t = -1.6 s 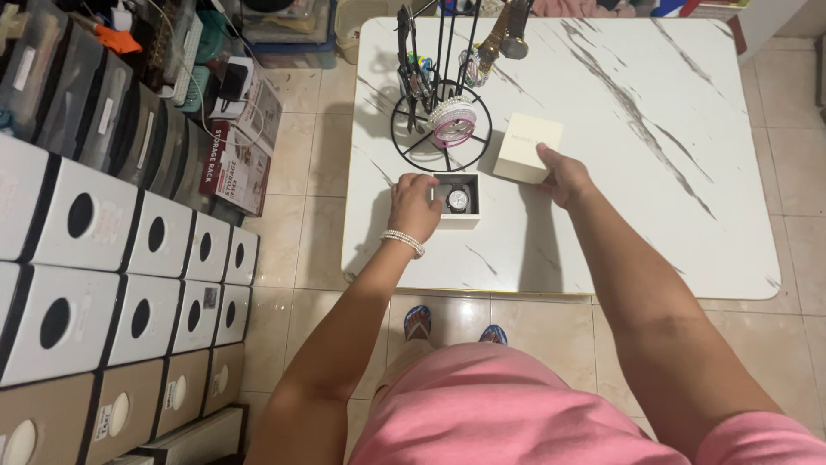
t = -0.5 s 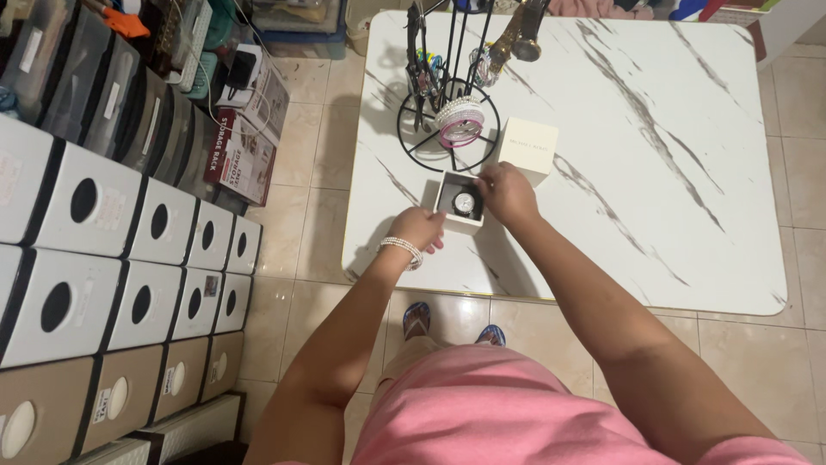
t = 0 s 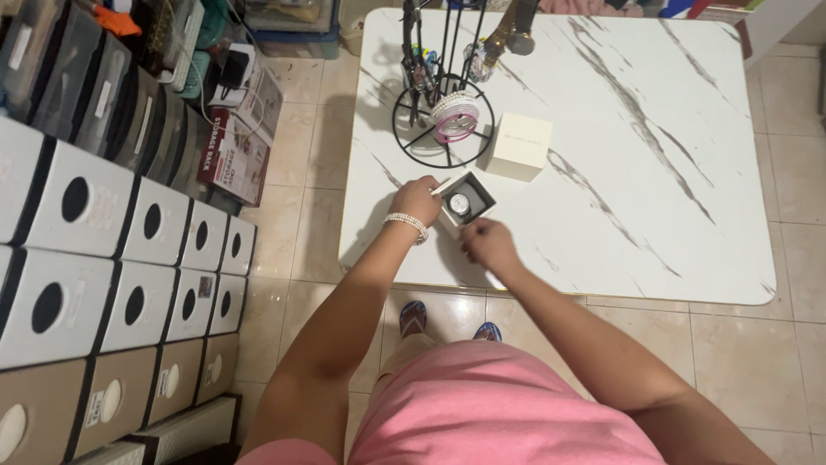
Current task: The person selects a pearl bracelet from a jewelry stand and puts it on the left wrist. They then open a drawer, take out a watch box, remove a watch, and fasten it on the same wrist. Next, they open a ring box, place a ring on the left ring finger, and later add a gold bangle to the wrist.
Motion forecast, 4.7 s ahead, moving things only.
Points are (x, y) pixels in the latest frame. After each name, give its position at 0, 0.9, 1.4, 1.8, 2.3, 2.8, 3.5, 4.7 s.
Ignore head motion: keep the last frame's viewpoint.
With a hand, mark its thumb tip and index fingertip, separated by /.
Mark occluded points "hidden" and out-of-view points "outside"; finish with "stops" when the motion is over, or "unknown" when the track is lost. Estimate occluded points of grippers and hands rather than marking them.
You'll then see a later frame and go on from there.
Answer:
cream watch box base: (465, 203) (496, 180) (515, 172) (512, 174) (513, 166) (506, 165) (495, 179) (566, 132)
silver metal watch: (458, 203) (486, 180) (496, 169) (491, 168) (487, 169) (477, 175) (462, 182) (440, 169)
gray watch cushion: (469, 199) (498, 182) (511, 174) (506, 169) hidden hidden (481, 181) (467, 166)
left hand: (437, 194)/(436, 187) (466, 174)/(461, 148) (505, 194)/(484, 153) (494, 191)/(484, 150) (488, 194)/(469, 156) (491, 186)/(468, 149) (475, 197)/(452, 165) (455, 179)/(431, 162)
right hand: (464, 227)/(463, 238) (517, 186)/(522, 157) (524, 188)/(550, 135) (511, 186)/(546, 137) (493, 196)/(551, 138) (483, 201)/(542, 138) (492, 195)/(526, 149) (588, 133)/(578, 135)

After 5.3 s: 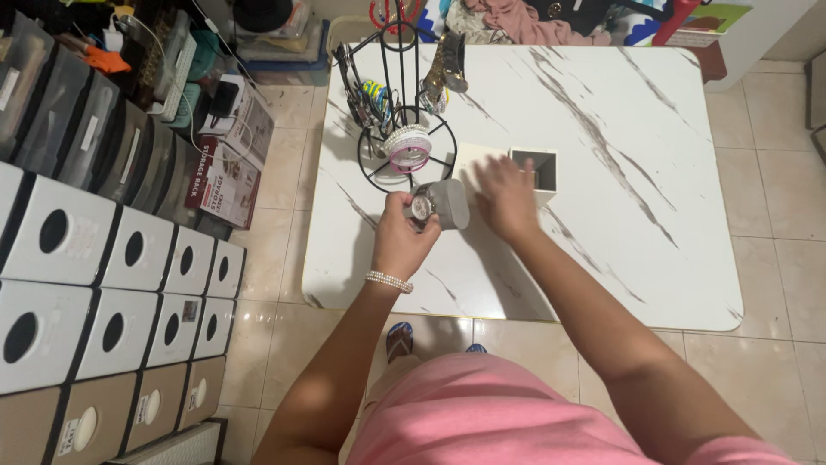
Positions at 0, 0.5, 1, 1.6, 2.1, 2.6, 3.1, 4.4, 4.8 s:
cream watch box lid: (478, 165) (475, 175) (482, 190) stops
silver metal watch: (421, 208) (422, 215) (461, 216) (465, 239) (476, 242) (484, 234) (464, 212) (423, 250) (427, 246)
gray watch cushion: (447, 204) (447, 213) (455, 227) (463, 249) (470, 252) (469, 245) (469, 248) (543, 166) (534, 171)
left hand: (436, 219)/(412, 201) (438, 226)/(408, 199) (428, 216)/(448, 179) (440, 234)/(470, 204) (452, 236)/(479, 212) (478, 231)/(470, 207) (453, 212)/(472, 212) (425, 226)/(417, 241) (430, 222)/(422, 238)
right hand: (483, 196)/(483, 166) (477, 205)/(475, 168) (457, 276)/(463, 247) (480, 261)/(494, 235) (489, 255)/(504, 239) (503, 252)/(517, 233) (464, 280)/(474, 225) (554, 169)/(575, 157) (548, 173)/(562, 169)

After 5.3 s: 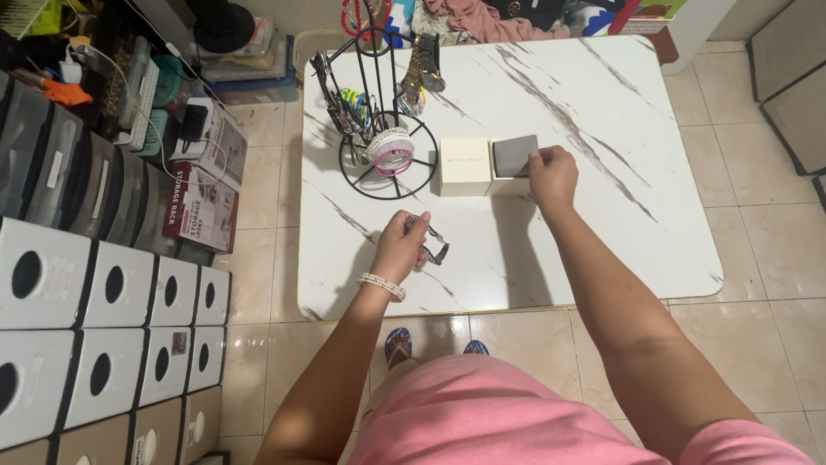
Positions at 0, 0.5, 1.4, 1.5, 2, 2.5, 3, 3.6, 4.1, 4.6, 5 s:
cream watch box lid: (465, 165) (465, 165) (460, 174) (459, 178) (507, 135) (501, 153) (493, 153) (517, 168) stops
silver metal watch: (426, 236) (425, 240) (418, 249) (417, 246) (423, 244) (414, 251) (428, 223) (472, 184) (475, 151) (469, 101) (458, 110)
left hand: (427, 214)/(421, 229) (427, 219)/(420, 233) (428, 234)/(419, 245) (431, 236)/(419, 244) (438, 237)/(426, 244) (432, 243)/(419, 249) (444, 233)/(433, 220) (491, 199)/(476, 187) (498, 153)/(499, 95) (518, 112)/(499, 49) (516, 134)/(501, 57)
right hand: (533, 155)/(542, 156) (505, 169)/(516, 133) (459, 202)/(449, 134) (455, 205)/(449, 137) (512, 176)/(501, 98) (507, 185)/(491, 116) (484, 178)/(481, 117) (473, 222)/(481, 207) (495, 183)/(515, 164) (446, 270)/(440, 248) (516, 191)/(519, 182)

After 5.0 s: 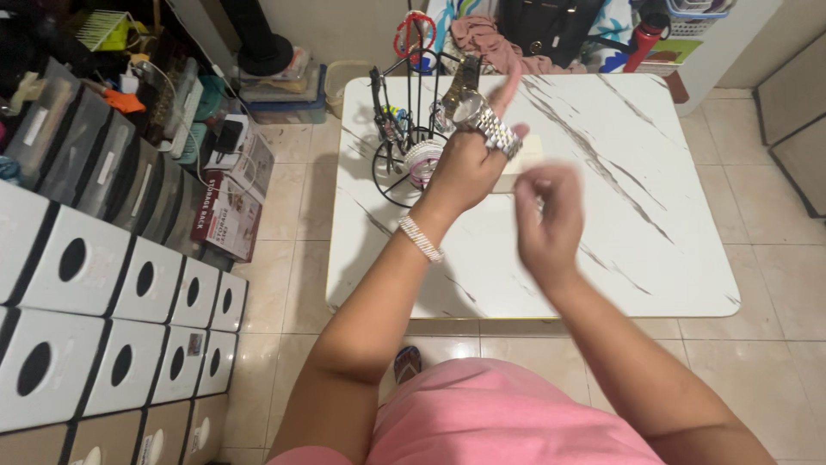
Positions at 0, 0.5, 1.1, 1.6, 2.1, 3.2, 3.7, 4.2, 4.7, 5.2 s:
silver metal watch: (472, 112) (459, 151) (456, 177) (462, 187) (466, 198) (461, 188) (466, 199) (460, 207) (382, 282) outside
left hand: (524, 135)/(511, 68) (481, 132)/(484, 66) (447, 96)/(517, 44) (488, 55)/(508, 13) (575, 109)/(593, 90) (530, 157)/(536, 152) (526, 188)/(520, 184) (526, 191)/(527, 187) (422, 211)/(424, 197) (163, 434)/(162, 427)
right hand: (522, 184)/(525, 176) (490, 190)/(488, 187) (492, 203)/(480, 204) (501, 208)/(492, 211) (489, 199)/(484, 192) (499, 217)/(498, 181) (457, 228)/(475, 181) (460, 241)/(472, 188) (404, 328)/(375, 285) (197, 414)/(179, 392)

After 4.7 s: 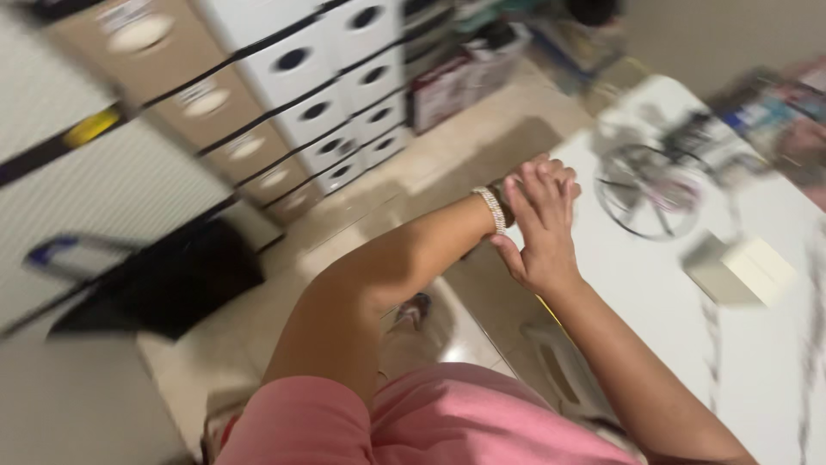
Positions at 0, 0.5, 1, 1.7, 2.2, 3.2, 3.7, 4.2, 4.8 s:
silver metal watch: (502, 200) (246, 186) (191, 194) (190, 212) (216, 227) (296, 218) (209, 172) (166, 195) (173, 194)
beige plastic drawer: (274, 180) (274, 180) (287, 168) (303, 180) (313, 212) (302, 201) (302, 202) (270, 171) (265, 172)
navy blue ring box: hidden hidden hidden (264, 158) (264, 158) (268, 152) (269, 149) (240, 170) (252, 171)
left hand: (580, 191)/(594, 182) (282, 158)/(284, 155) (237, 163)/(237, 156) (242, 188)/(240, 188) (252, 204)/(255, 205) (309, 206)/(310, 193) (263, 155)/(253, 128) (231, 177)/(225, 147) (241, 181)/(239, 149)
right hand: (490, 233)/(507, 181) (309, 166)/(313, 143) (275, 153)/(266, 156) (300, 181)/(285, 186) (330, 221)/(319, 225) (328, 241)/(340, 242) (293, 225)/(314, 223) (240, 192)/(246, 176) (283, 212)/(281, 211)

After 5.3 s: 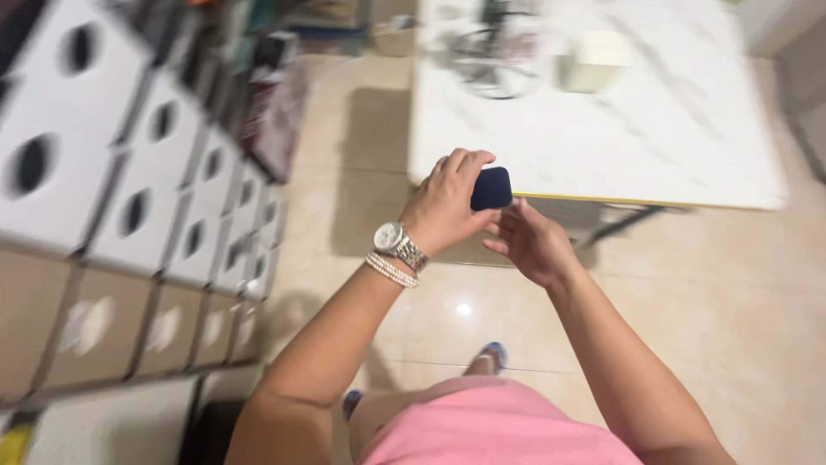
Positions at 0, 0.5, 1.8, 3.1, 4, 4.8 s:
silver metal watch: (388, 238) (504, 140) (550, 29) (555, 24) (545, 14) (547, 2)
navy blue ring box: (490, 189) (617, 107) outside outside stops
left hand: (490, 215)/(488, 160) (616, 132)/(632, 75) (652, 6)/outside outside (656, 0)/outside (669, 4)/outside
right hand: (523, 199)/(499, 203) (648, 93)/(594, 99) outside/(618, 2) outside outside outside

